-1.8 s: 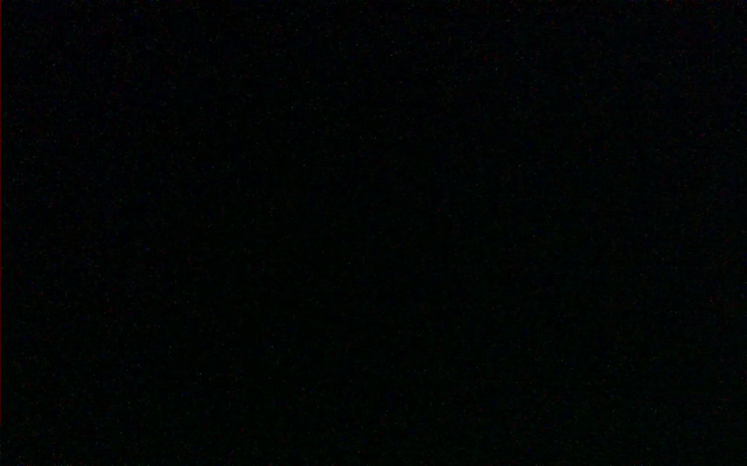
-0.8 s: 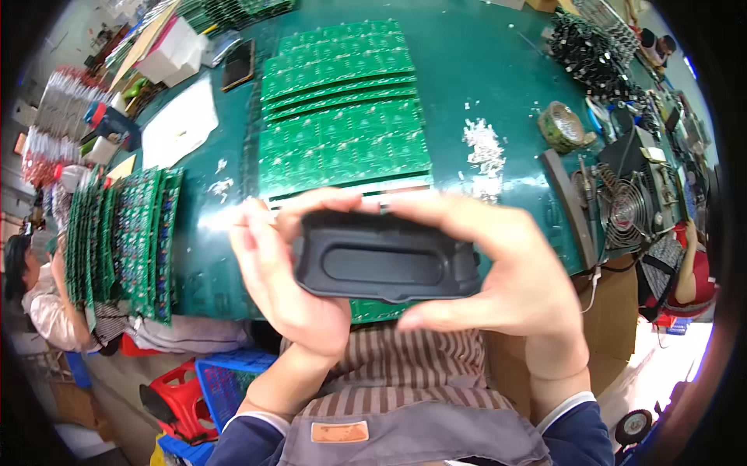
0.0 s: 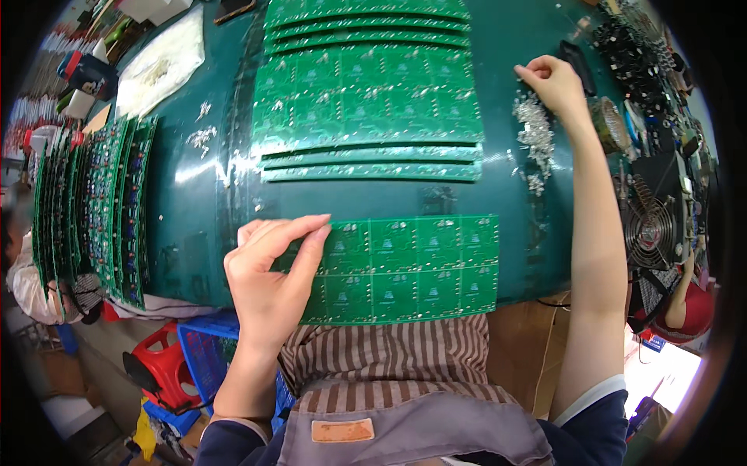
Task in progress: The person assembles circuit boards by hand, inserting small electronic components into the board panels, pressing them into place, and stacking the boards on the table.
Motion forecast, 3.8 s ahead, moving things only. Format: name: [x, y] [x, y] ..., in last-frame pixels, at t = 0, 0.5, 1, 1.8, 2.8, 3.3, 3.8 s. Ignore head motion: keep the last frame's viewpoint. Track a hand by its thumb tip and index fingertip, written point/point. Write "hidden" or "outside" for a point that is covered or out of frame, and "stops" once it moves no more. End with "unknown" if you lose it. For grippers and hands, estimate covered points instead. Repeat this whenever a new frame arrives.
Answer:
left hand: [316, 234]/[319, 221] [297, 237]/[297, 229] [288, 234]/[286, 228] [289, 231]/[285, 229] [302, 230]/[300, 224] [280, 242]/[284, 222] [194, 176]/[187, 168]
right hand: [516, 68]/[528, 70] [510, 71]/[520, 73] [523, 74]/[533, 79] [556, 108]/[554, 104] [491, 216]/[491, 212] [499, 217]/[496, 215] [514, 215]/[515, 215]

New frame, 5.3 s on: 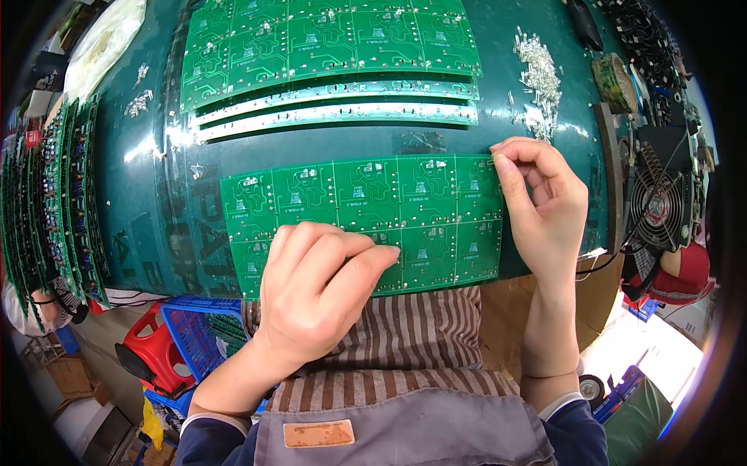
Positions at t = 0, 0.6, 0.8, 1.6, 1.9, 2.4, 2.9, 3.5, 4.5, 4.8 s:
left hand: [376, 260]/[386, 255] [375, 254]/[387, 237] [371, 253]/[389, 238] [320, 262]/[327, 254] [313, 269]/[323, 260] [319, 253]/[316, 250] [310, 261]/[313, 261] [306, 248]/[303, 246] [297, 241]/[291, 242] [294, 240]/[289, 243]
right hand: [499, 159]/[500, 152] [496, 158]/[499, 150] [498, 152]/[498, 137] [458, 217]/[466, 210] [385, 246]/[389, 245] [382, 240]/[380, 241] [382, 239]/[383, 241] [378, 247]/[373, 241] [524, 165]/[524, 159] [495, 222]/[501, 214]

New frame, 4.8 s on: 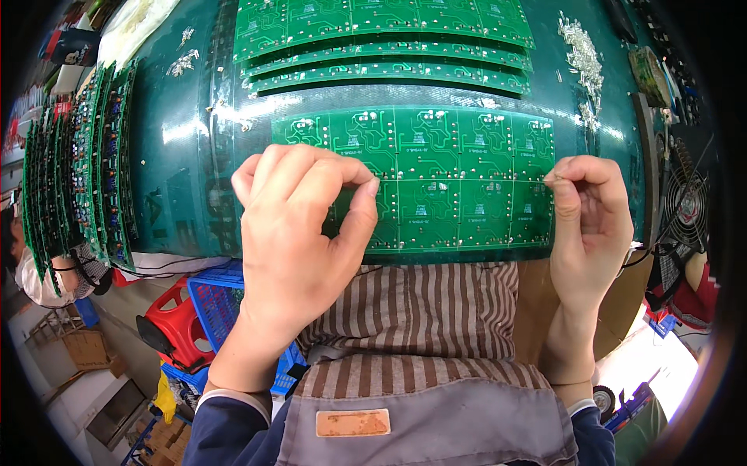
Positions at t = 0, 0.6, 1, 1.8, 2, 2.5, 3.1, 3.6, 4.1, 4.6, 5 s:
left hand: [359, 183]/[354, 184] [361, 190]/[359, 186] [362, 186]/[357, 187] [357, 189]/[362, 187] [356, 191]/[363, 185] [340, 217]/[356, 200] [195, 51]/[188, 49] [193, 69]/[193, 63] [296, 203]/[292, 190] [300, 195]/[293, 188] [293, 194]/[290, 189]
right hand: [555, 178]/[560, 170] [510, 188]/[515, 183] [512, 187]/[516, 180] [512, 181]/[512, 173] [513, 179]/[514, 175] [514, 215]/[521, 199] [614, 126]/[617, 118] [589, 104]/[597, 100] [595, 111]/[598, 109] [605, 117]/[604, 112] [574, 182]/[570, 174]

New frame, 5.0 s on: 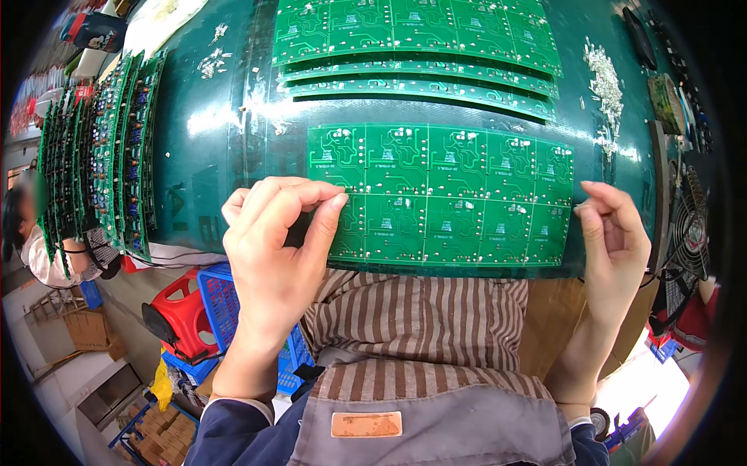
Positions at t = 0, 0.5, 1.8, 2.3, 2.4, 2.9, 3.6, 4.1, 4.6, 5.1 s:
green circuit board panel: [448, 198] [448, 198] [448, 198] [448, 198] [448, 198] [448, 198] [442, 135] outside outside outside
green circuit board panel: [109, 149] [109, 149] [109, 149] [109, 149] [109, 149] [109, 149] [109, 149] [109, 149] [111, 138] [99, 130]
left hand: [328, 200]/[326, 196] [338, 198]/[338, 197] [340, 205]/[345, 191] [341, 204]/[345, 191] [340, 205]/[344, 191] [325, 223]/[325, 199] [100, 165]/[77, 155] [107, 169]/[89, 157] [112, 173]/[86, 155] [104, 169]/[63, 139]
right hand: [585, 205]/[582, 197] [561, 201]/[568, 202] [560, 205]/[561, 204] [555, 206]/[560, 205] [554, 207]/[559, 205] [524, 255]/[557, 145] [558, 233]/[575, 39] [515, 42]/outside [513, 47]/outside [633, 116]/[640, 38]

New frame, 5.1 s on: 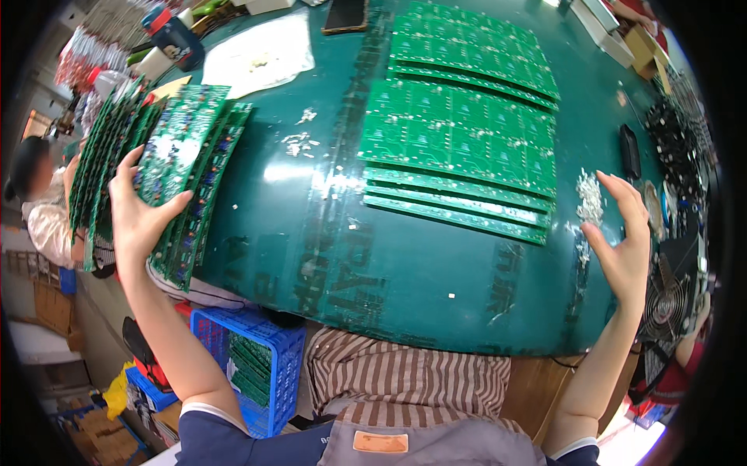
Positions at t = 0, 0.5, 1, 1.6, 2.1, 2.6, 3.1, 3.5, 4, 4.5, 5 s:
green circuit board panel: [175, 157] [448, 323] [453, 286] [446, 293] stops
left hand: [182, 199]/[141, 147] [413, 326]/[430, 312] [442, 248]/[457, 231] [437, 257]/[450, 249] [307, 120]/[303, 105] [296, 156]/[298, 141] [294, 149]/[296, 134] [308, 172]/[309, 156] [340, 222]/[342, 212] [346, 224]/[350, 216] [419, 253]/[422, 248]
right hand: [588, 229]/[602, 177] [587, 236]/[590, 224] [566, 225]/[569, 220] [510, 261]/[514, 258] [492, 255]/[494, 249] [475, 250]/[478, 250] [467, 249]/[471, 248] [468, 251]/[472, 254] [469, 252]/[473, 251] [475, 255]/[476, 250] [567, 214]/[571, 209]

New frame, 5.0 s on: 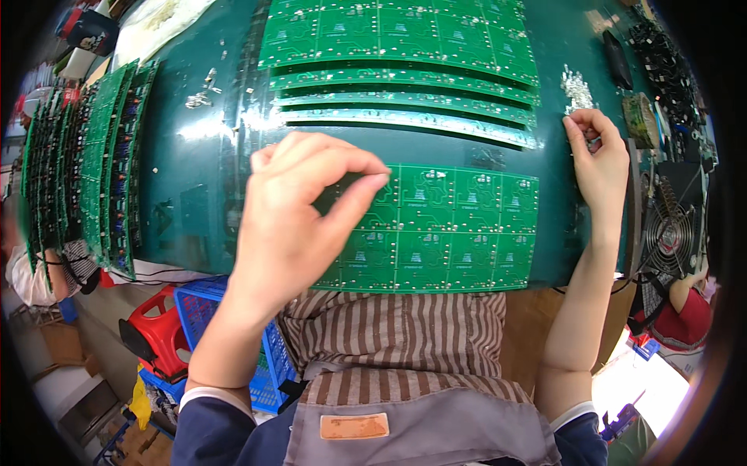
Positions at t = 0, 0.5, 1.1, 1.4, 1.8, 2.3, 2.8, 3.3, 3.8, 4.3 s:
left hand: [361, 180]/[362, 172] [362, 165]/[357, 158] [365, 164]/[363, 158] [365, 164]/[365, 157] [366, 164]/[366, 159] [374, 164]/[372, 158] [381, 163]/[382, 160] [369, 168]/[375, 159] [243, 122]/[236, 107] [204, 127]/[200, 128]
right hand: [568, 121]/[573, 117] [572, 118]/[576, 113] [578, 128]/[577, 118] [552, 161]/[556, 150] [511, 169]/[513, 166] [514, 170]/[516, 165] [509, 172]/[510, 169] [498, 170]/[500, 167] [506, 186]/[502, 178] [495, 174]/[492, 166]

